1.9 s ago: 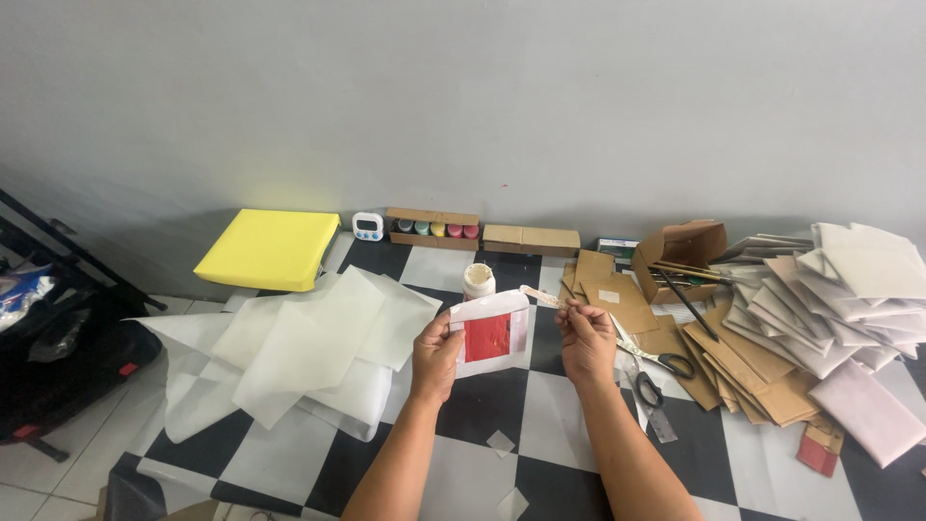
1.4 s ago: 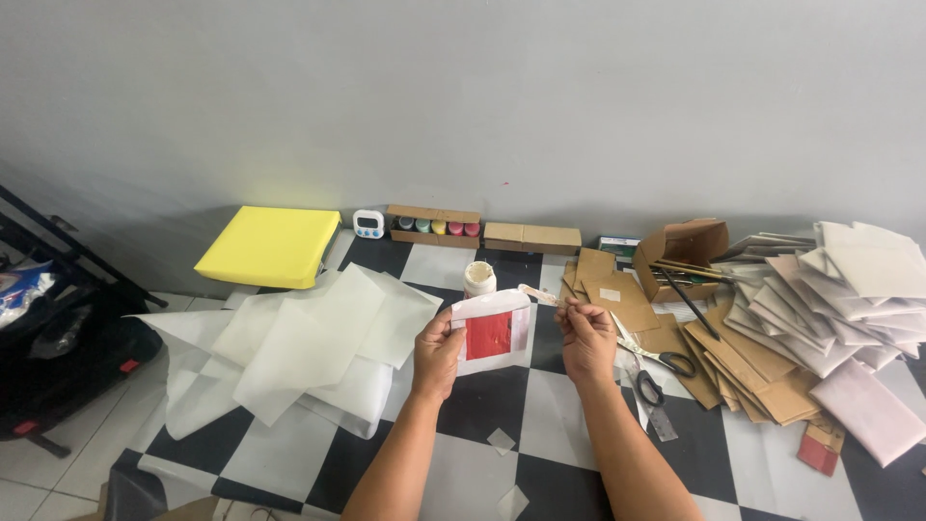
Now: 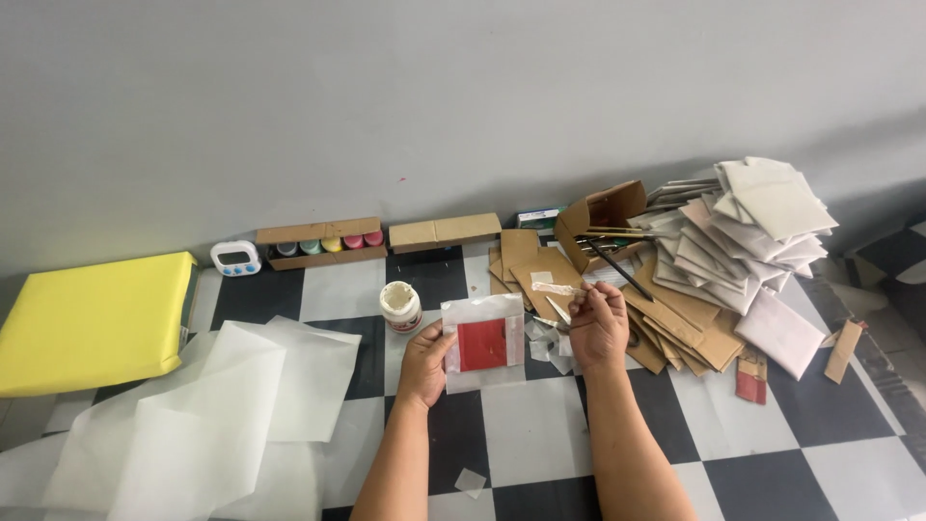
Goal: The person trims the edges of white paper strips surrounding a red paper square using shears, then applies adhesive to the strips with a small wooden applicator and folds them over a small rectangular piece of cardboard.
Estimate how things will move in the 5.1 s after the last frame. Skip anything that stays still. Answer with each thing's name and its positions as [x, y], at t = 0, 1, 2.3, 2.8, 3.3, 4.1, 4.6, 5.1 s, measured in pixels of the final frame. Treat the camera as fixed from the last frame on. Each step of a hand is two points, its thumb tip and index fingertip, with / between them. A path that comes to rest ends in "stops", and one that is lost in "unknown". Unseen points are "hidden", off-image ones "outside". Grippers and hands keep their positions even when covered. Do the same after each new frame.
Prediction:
small wooden glue applicator: [563, 291] [546, 294] [504, 305] [497, 306] [491, 309] [485, 312] [487, 309] [534, 282]
left hand: [459, 333]/[462, 314] [456, 334]/[456, 313] [463, 336]/[461, 309] [457, 335]/[452, 306] stops
right hand: [592, 290]/[601, 285] [575, 292]/[579, 287] [528, 306]/[530, 300] [528, 308]/[532, 301] [520, 312]/[523, 306] [513, 318]/[516, 311] [513, 316]/[516, 308] [559, 298]/[565, 291]

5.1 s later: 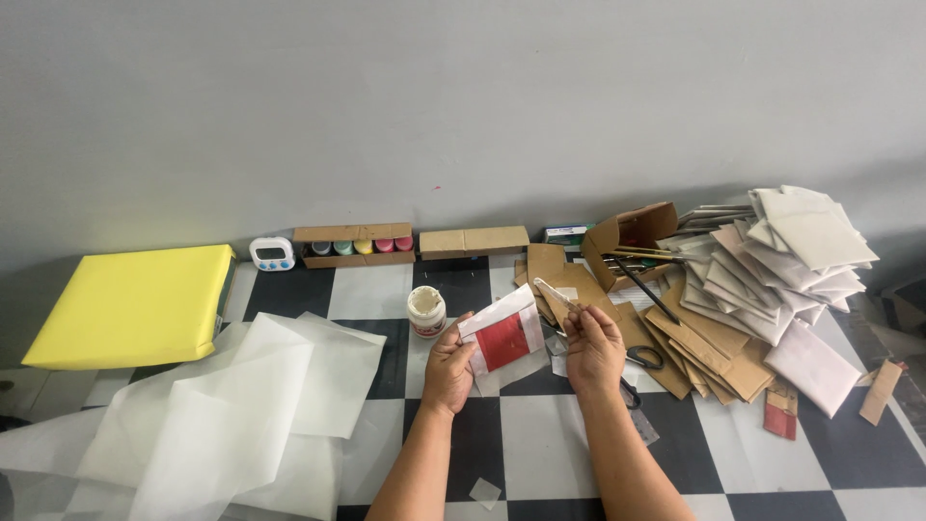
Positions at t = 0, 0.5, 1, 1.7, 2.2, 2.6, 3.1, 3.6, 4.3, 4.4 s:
white paper piece with red square: [502, 340] [504, 351] [505, 351] [500, 384] [510, 394] [480, 351] [491, 353] [494, 361] [482, 356] [481, 359]
small wooden glue applicator: [558, 297] [554, 310] [547, 309] [562, 300] [421, 298] stops
black-handled shears: [628, 357] [628, 357] [628, 357] [628, 357] [628, 357] [628, 357] [645, 342] [637, 343] stops
metal ruler: [639, 421] [639, 421] [639, 421] [639, 421] [639, 421] [639, 421] [639, 421] [618, 380] [572, 368] [561, 373]
left hand: [480, 344]/[474, 311] [481, 348]/[478, 312] [483, 346]/[477, 308] [469, 346]/[469, 315] [521, 396]/[499, 362] [477, 379]/[484, 348] [508, 388]/[491, 346] [508, 379]/[491, 343] [493, 372]/[473, 341] [494, 373]/[473, 341]
right hand: [583, 314]/[590, 307] [577, 319]/[589, 313] [571, 321]/[583, 313] [592, 313]/[598, 307] [428, 296]/[419, 290] [545, 302]/[545, 298] [631, 355]/[630, 337] [622, 389]/[624, 388] [600, 391]/[588, 365] [595, 395]/[584, 370]

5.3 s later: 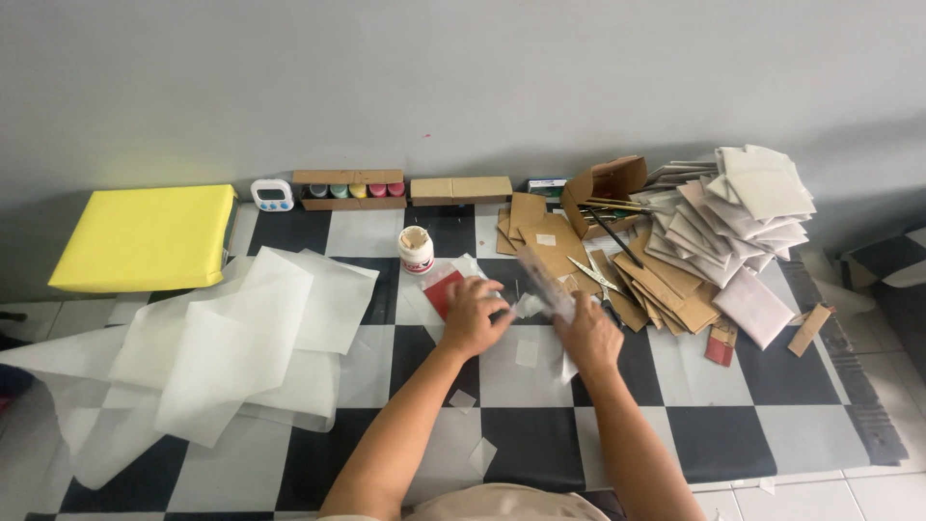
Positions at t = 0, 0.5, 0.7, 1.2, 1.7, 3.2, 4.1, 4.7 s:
white paper piece with red square: [447, 292] [460, 299] [460, 302] [461, 303] [458, 305] [455, 310] stops
metal ruler: [546, 284] [536, 292] [532, 291] [523, 290] [516, 306] [495, 306] [491, 298] [495, 277]
left hand: [510, 316]/[506, 309] [479, 328]/[458, 286] [472, 336]/[459, 289] stops
right hand: [552, 321]/[571, 300] [566, 305]/[558, 293] [561, 305]/[554, 293] [546, 298]/[540, 287] [543, 311]/[534, 299] [527, 314]/[520, 306] [522, 306]/[517, 293] [521, 290]/[514, 282]

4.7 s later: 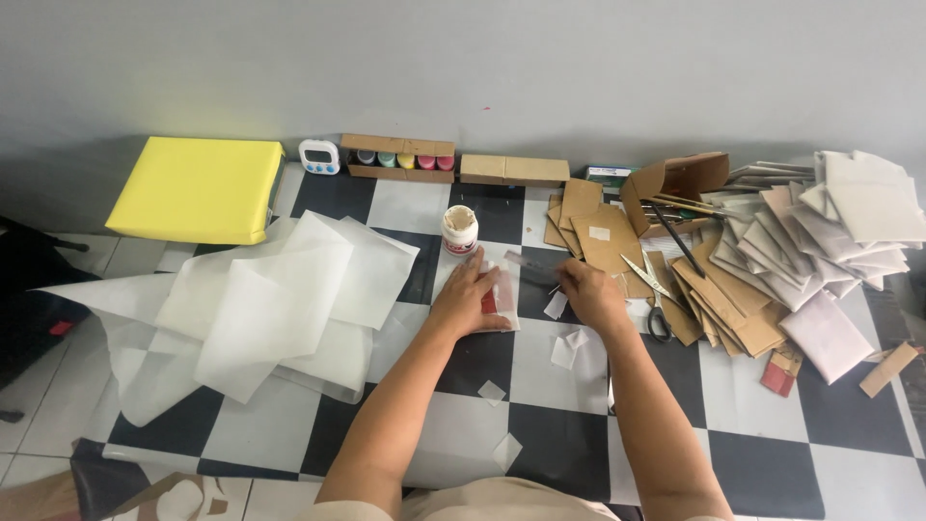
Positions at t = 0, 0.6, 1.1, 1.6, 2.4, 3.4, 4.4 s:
white paper piece with red square: [492, 300] [491, 298] [491, 297] [488, 294] [484, 292] [475, 293] [472, 292]
metal ruler: [540, 269] [519, 258] [509, 267] [508, 269] [496, 282] [471, 318] [437, 430]
left hand: [513, 329]/[499, 272] [511, 328]/[497, 275] [511, 329]/[496, 277] [513, 324]/[497, 279] [501, 326]/[495, 283] [478, 314]/[474, 312] [456, 298]/[443, 268]
right hand: [564, 284]/[557, 275] [550, 267]/[533, 256] [542, 269]/[525, 262] [537, 271]/[522, 263] [534, 265]/[520, 260] [513, 284]/[501, 278] [520, 324]/[510, 316]

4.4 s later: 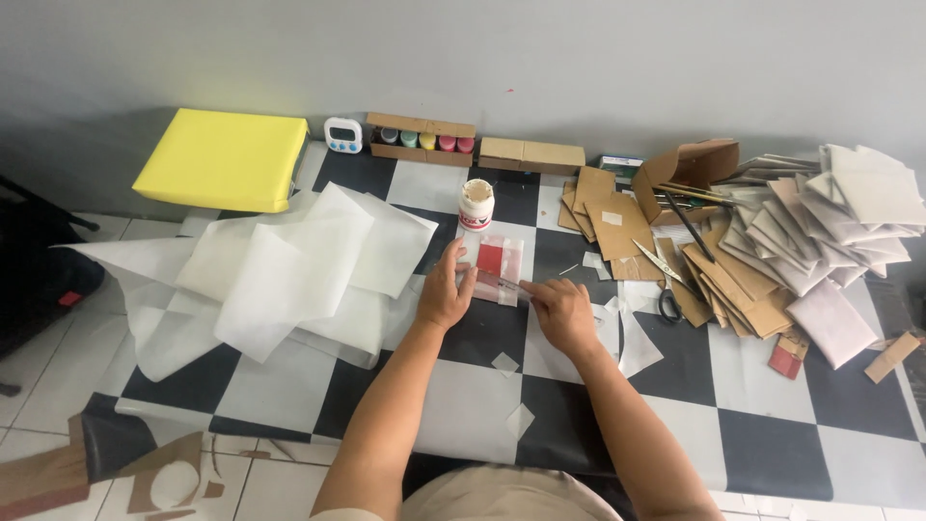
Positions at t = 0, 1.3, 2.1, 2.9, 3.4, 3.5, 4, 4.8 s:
white paper piece with red square: [491, 263] [492, 263] [493, 262] [772, 258] [596, 236] [583, 238] [562, 217] [575, 209]
metal ruler: [506, 284] [519, 251] [536, 229] stops
left hand: [475, 269]/[462, 240] [507, 307]/[485, 238] [497, 275]/[476, 240] [521, 280]/[523, 254] [560, 254]/[561, 264] [549, 250]/[550, 261] [533, 224]/[533, 226] [544, 212]/[547, 213]
right hand: [535, 299]/[526, 290] [546, 261]/[534, 251] [524, 265]/[534, 245] [730, 273]/[743, 286] [574, 261]/[583, 263] [579, 262]/[587, 264] [572, 240]/[587, 230] [584, 225]/[593, 219]

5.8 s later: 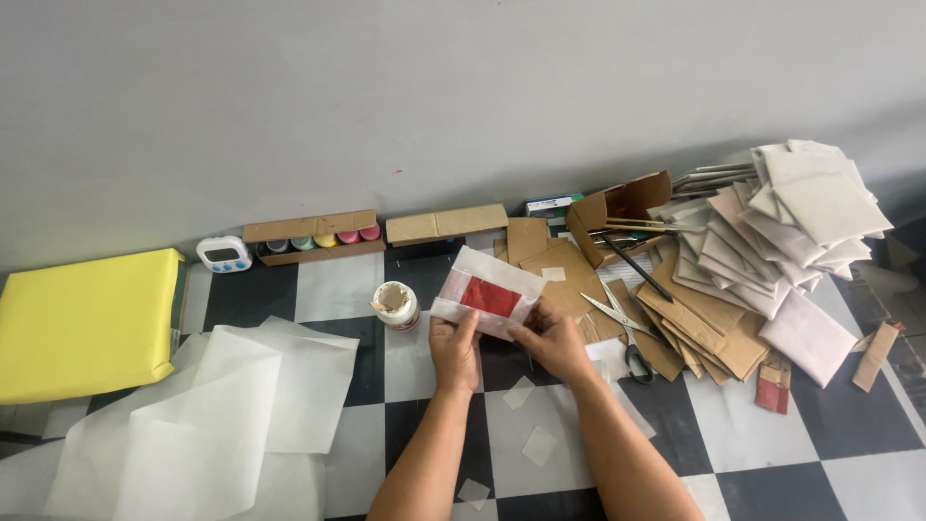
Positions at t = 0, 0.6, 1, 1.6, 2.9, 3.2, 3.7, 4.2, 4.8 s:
white paper piece with red square: [489, 295] [496, 330] [505, 348] [513, 365] [512, 388] [513, 388] [515, 387] [515, 385] [523, 328]
black-handled shears: [627, 323] [624, 320] [625, 320] [599, 311] [565, 357] [567, 357] [569, 354] [570, 349] [590, 301]
left hand: [485, 302]/[465, 294] [470, 304]/[479, 300] [487, 310]/[495, 314] [502, 322]/[507, 323] [513, 347]/[524, 342] [513, 347]/[523, 343] [514, 346]/[523, 342] [513, 344]/[523, 338] [481, 308]/[483, 295]
right hand: [496, 327]/[509, 314] [639, 373]/[641, 341] [642, 367]/[637, 339] [618, 353]/[621, 319] [574, 392]/[570, 353] [577, 386]/[572, 353] [585, 381]/[573, 353] [580, 383]/[571, 348] [591, 340]/[599, 311]

